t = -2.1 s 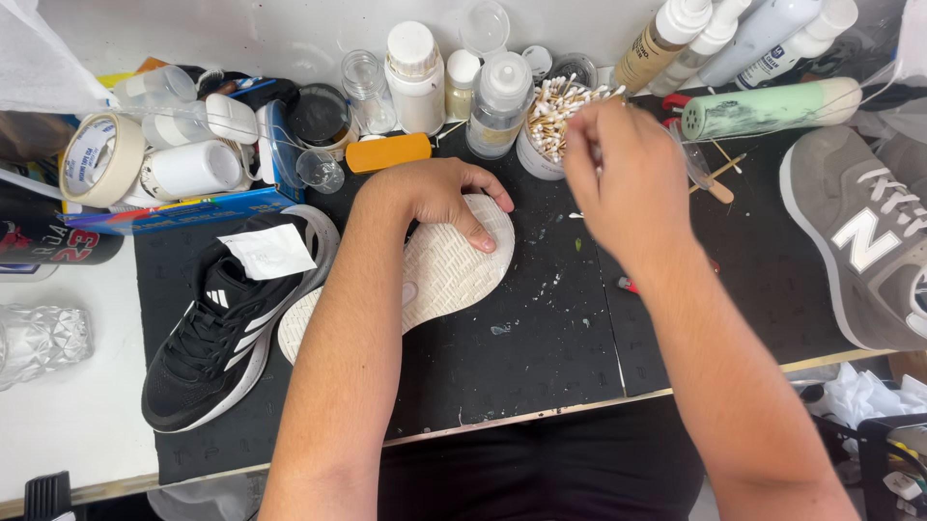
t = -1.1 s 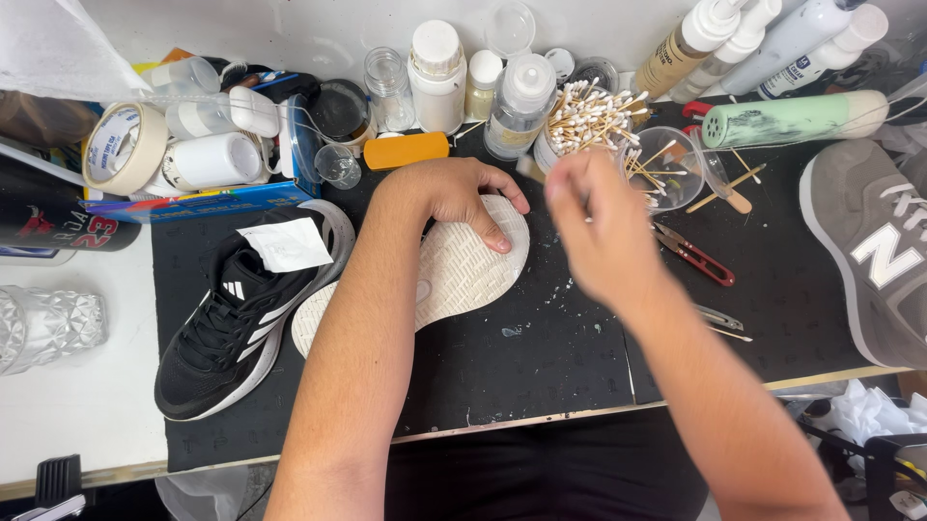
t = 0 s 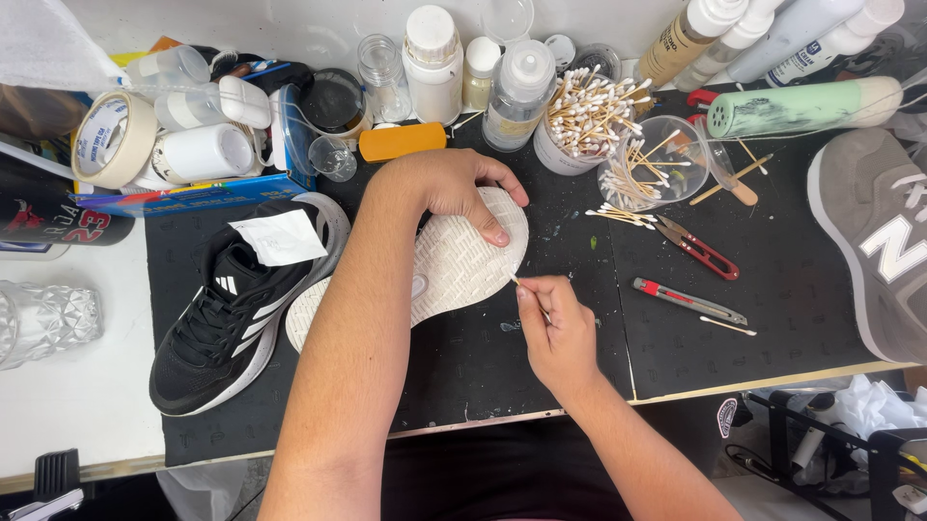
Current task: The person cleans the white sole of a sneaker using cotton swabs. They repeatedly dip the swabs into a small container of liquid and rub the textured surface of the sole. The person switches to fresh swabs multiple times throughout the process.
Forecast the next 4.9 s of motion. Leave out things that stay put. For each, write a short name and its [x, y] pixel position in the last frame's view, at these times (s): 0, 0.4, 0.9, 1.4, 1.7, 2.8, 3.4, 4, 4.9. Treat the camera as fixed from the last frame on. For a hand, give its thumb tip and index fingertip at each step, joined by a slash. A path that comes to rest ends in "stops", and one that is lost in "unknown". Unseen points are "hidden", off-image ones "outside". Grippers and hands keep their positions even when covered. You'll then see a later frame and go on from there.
wooden cotton swab: [526, 289] [523, 284] [516, 298] [513, 297] [518, 299] [591, 76] [566, 71] [579, 254] [578, 250]
left hand: [501, 255]/[525, 204] [499, 255]/[523, 207] [499, 255]/[523, 206] [499, 255]/[523, 206] [498, 255]/[523, 206] [499, 258]/[524, 208] [497, 255]/[521, 206] [528, 65]/[520, 38] [527, 65]/[518, 34]
right hand: [522, 291]/[524, 289] [521, 289]/[524, 288] [513, 301]/[517, 302] [510, 303]/[514, 304] [511, 302]/[516, 302] [592, 77]/[611, 75] [574, 63]/[594, 81] [588, 259]/[593, 260] [587, 259]/[596, 258]

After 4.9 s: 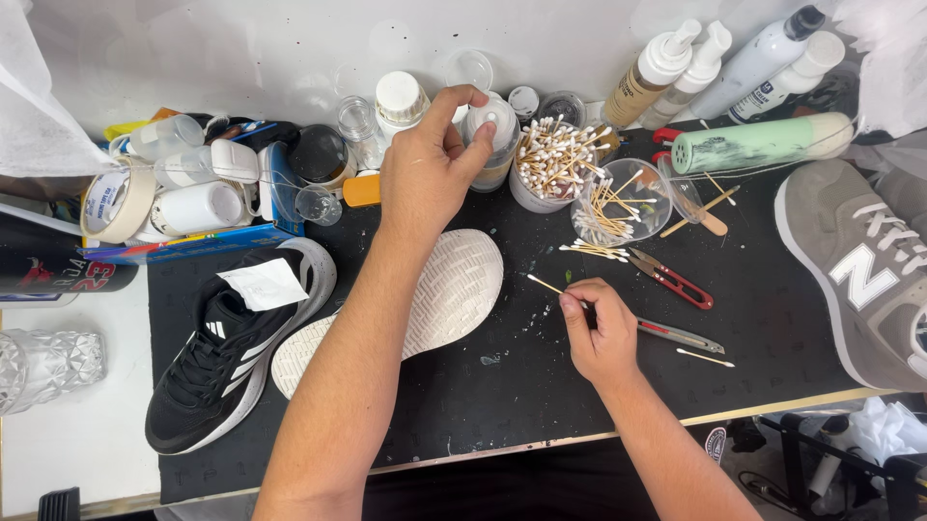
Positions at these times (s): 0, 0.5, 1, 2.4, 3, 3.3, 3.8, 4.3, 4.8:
wooden cotton swab: [556, 289] [558, 288] [559, 289] [576, 244] [524, 140] [525, 153] [504, 338] [496, 339] [495, 339]
left hand: [491, 129]/[482, 102] [493, 129]/[482, 101] [495, 133]/[483, 103] [493, 115]/[470, 80] [502, 230]/[478, 236] [515, 254]/[487, 243] [516, 274]/[490, 239] stops
right hand: [564, 298]/[573, 297] [567, 295]/[575, 296] [569, 297]/[575, 299] [584, 254]/[593, 255] [532, 141]/[545, 149] [535, 169]/[546, 148] [504, 343]/[505, 343] [495, 342]/[496, 345] [493, 343]/[495, 348]

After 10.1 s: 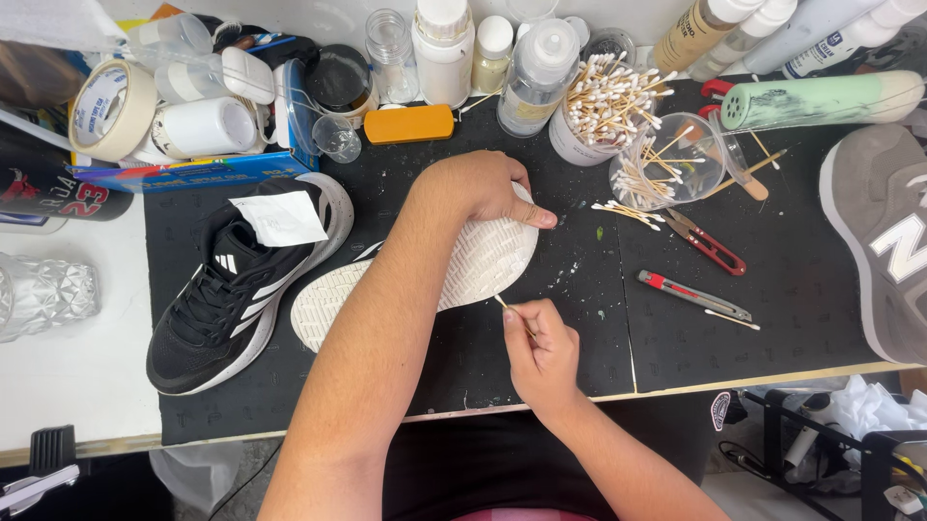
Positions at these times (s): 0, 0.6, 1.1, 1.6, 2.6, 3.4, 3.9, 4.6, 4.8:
wooden cotton swab: [511, 311] [525, 289] [523, 282] [522, 288] [521, 288] [519, 283] [517, 286] [521, 282] [519, 292]
right hand: [509, 311]/[509, 319] [523, 289]/[525, 301] [519, 286]/[523, 297] [518, 290]/[522, 302] stops

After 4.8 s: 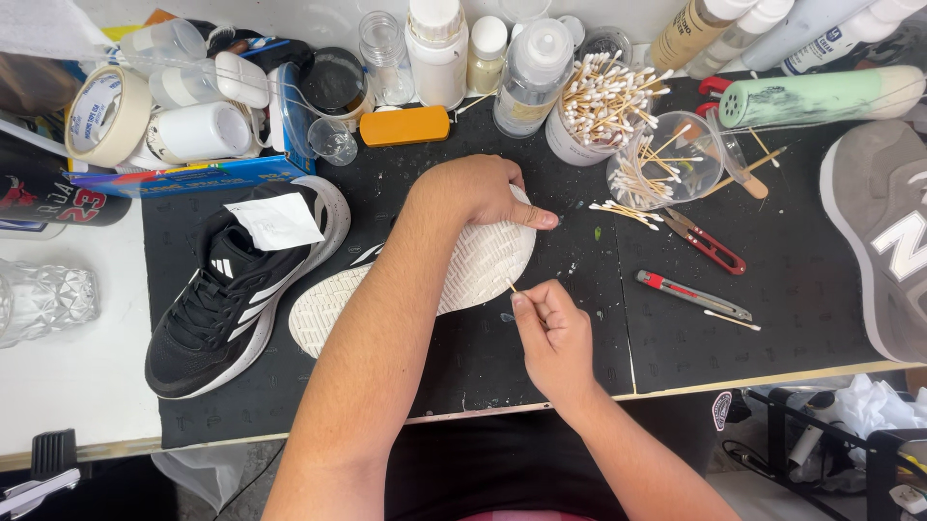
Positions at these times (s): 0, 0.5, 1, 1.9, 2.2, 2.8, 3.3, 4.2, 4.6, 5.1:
black sneaker with white textured sole: [439, 272] [434, 277] [431, 296] [442, 326] [433, 315] [419, 310] [422, 303] [420, 297] stops
wooden cotton swab: [517, 292] [539, 305] [687, 152] [676, 158] hidden hidden hidden hidden hidden hidden
wooden cotton swab: hidden hidden hidden hidden hidden [618, 228] [613, 235] [664, 162] [598, 49] [587, 58]
left hand: [554, 233]/[515, 189] [550, 197]/[510, 178] [500, 273]/[492, 266] [478, 319]/[469, 311] [465, 275]/[454, 268] [455, 250]/[430, 251] [455, 240]/[425, 248] stops
right hand: [516, 292]/[521, 308] [539, 310]/[536, 309] [670, 168]/[708, 150] [683, 166]/[691, 159] [658, 235]/[664, 225] [640, 240]/[645, 230] [639, 250]/[638, 240] [633, 189]/[681, 130] [603, 46]/[601, 42] [593, 61]/[597, 66]

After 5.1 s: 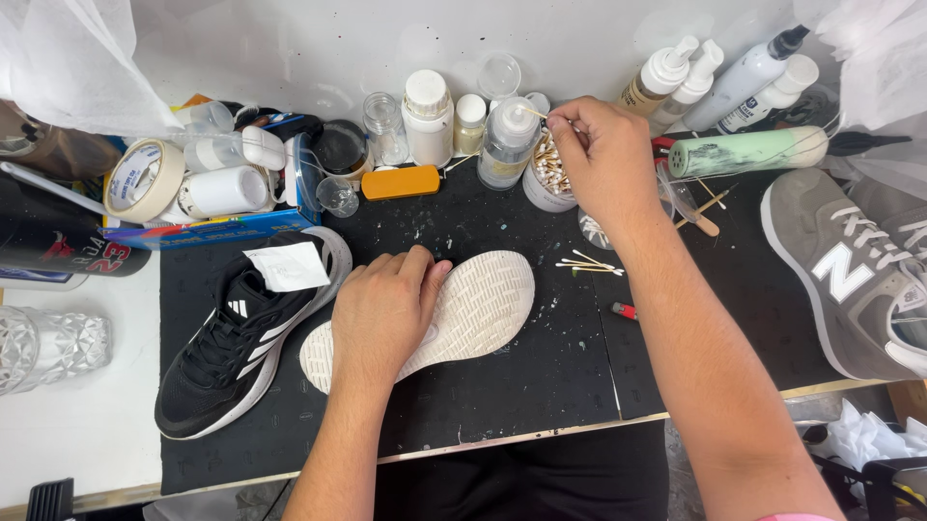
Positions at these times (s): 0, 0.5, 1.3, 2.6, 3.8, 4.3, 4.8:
wooden cotton swab: [547, 117] [549, 284] [514, 334] [506, 330] stops
left hand: [449, 264]/[422, 272] [468, 284]/[431, 275] [503, 269]/[480, 235] [508, 261]/[490, 241] stops
right hand: [553, 119]/[556, 123] [557, 288]/[544, 281] [513, 338]/[513, 329] [507, 341]/[505, 333] stops

